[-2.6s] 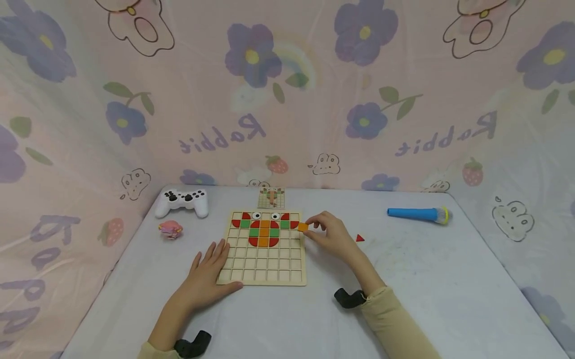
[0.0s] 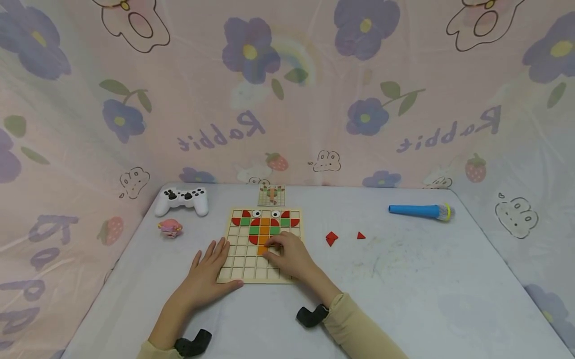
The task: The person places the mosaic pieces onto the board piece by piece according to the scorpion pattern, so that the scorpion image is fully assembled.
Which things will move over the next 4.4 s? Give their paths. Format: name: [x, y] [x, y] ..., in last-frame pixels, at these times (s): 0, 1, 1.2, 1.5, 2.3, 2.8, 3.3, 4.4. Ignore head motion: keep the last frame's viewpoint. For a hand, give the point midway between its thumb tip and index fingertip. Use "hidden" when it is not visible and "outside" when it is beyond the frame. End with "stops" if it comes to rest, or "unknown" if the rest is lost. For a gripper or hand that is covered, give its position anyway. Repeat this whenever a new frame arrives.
red quarter-circle tile: [332, 236] [332, 236] [332, 236] [332, 236] [332, 237] [332, 237] [327, 236] [287, 237]
right hand: [265, 252] [325, 232] [343, 233] [342, 236] [336, 239] [337, 239] [333, 239] [291, 242]

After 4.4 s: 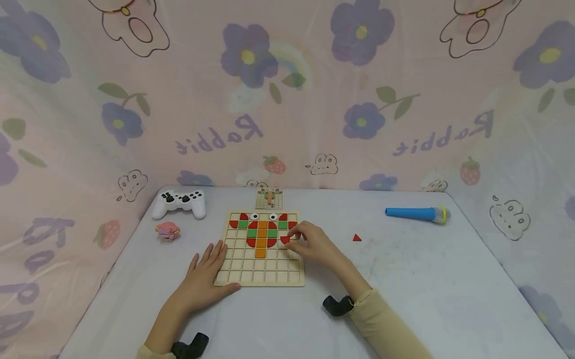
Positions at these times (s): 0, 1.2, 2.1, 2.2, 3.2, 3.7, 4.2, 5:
red quarter-circle tile: [285, 239] [260, 263] stops
right hand: [288, 244] [262, 269] [262, 266] [261, 266] [263, 265] [295, 246] [355, 232] [361, 238]

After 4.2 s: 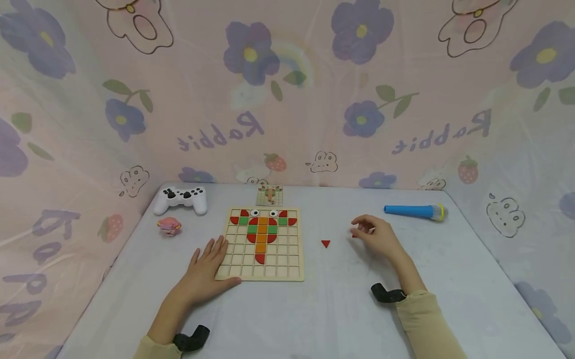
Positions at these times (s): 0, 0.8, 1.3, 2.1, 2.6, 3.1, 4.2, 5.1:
red triangle tile: [355, 234] [355, 234] [355, 235] [355, 234] [355, 232] [331, 230] [270, 258] [271, 261]
right hand: [354, 229] [360, 235] [358, 235] [360, 235] [360, 233] [335, 233] [273, 261] [273, 261]

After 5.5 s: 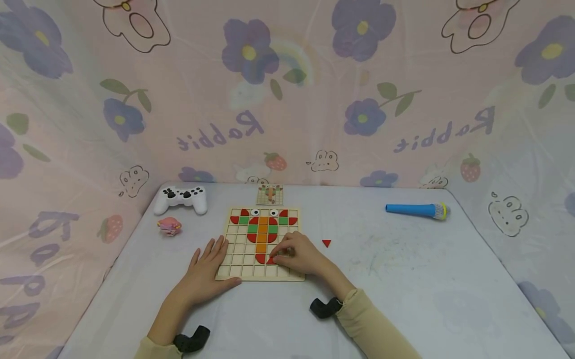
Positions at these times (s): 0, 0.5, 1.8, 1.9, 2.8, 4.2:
red triangle tile: [327, 243] [327, 243] hidden hidden [327, 240] [276, 262]
right hand: [273, 261] [274, 263] [316, 233] [322, 235] [330, 244] [277, 268]

